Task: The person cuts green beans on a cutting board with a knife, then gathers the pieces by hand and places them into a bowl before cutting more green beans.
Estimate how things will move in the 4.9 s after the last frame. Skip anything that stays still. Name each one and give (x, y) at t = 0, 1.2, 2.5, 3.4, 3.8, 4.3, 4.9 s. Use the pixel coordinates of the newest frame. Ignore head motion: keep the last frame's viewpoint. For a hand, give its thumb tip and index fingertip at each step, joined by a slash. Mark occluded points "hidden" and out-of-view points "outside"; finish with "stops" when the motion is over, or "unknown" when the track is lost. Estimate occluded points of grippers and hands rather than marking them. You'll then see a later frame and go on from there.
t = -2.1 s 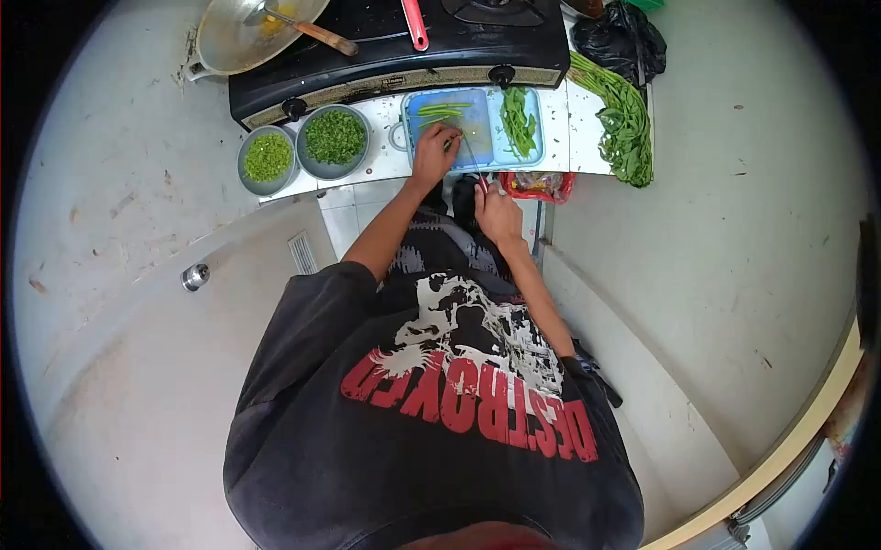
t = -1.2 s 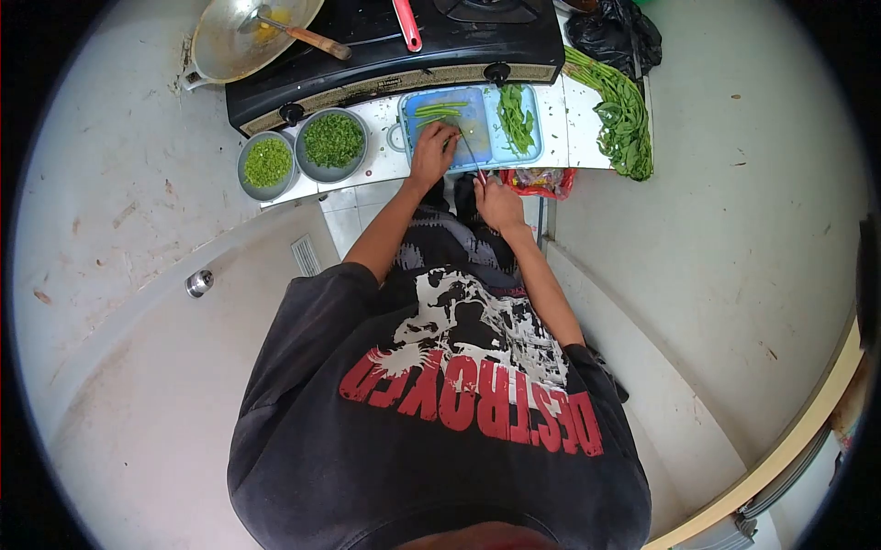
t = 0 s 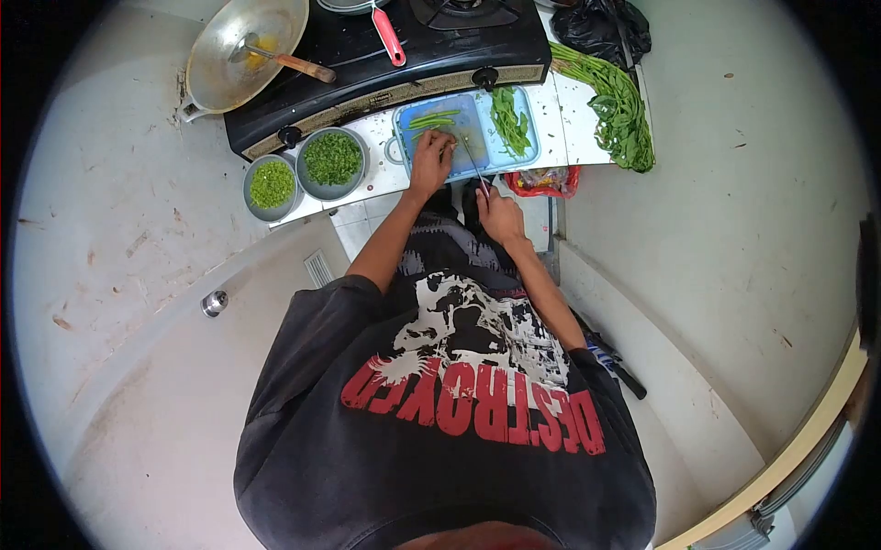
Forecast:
right hand: (478, 193)/(490, 198) (467, 190)/(480, 196) (466, 187)/(479, 192) (465, 183)/(477, 190) (463, 192)/(476, 197) (460, 184)/(473, 190) (461, 190)/(473, 197)

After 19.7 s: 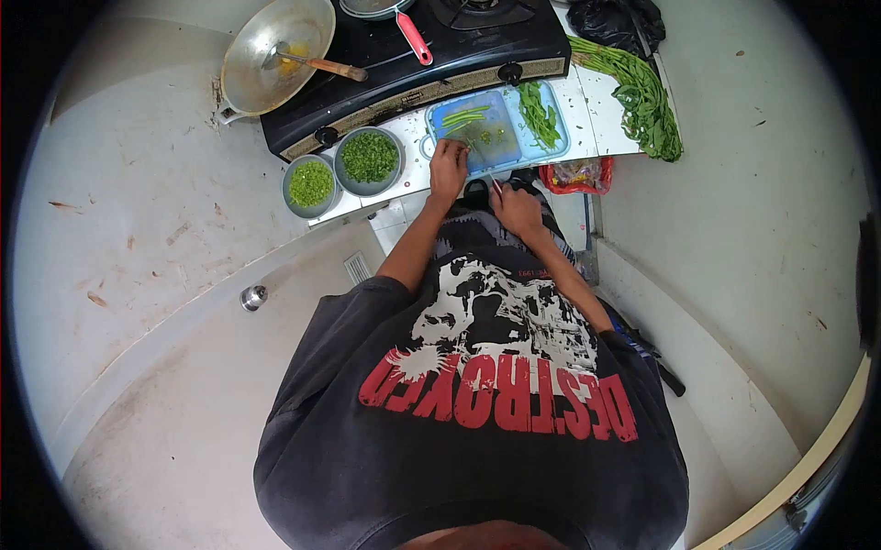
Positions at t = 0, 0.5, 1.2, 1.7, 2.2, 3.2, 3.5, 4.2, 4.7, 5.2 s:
right hand: (492, 192)/(506, 197) (484, 183)/(497, 187) (491, 193)/(505, 197) (487, 190)/(500, 194) (483, 186)/(496, 192) (484, 187)/(498, 193) (481, 187)/(495, 193) (477, 182)/(490, 187) (479, 185)/(493, 188) (483, 190)/(496, 195)

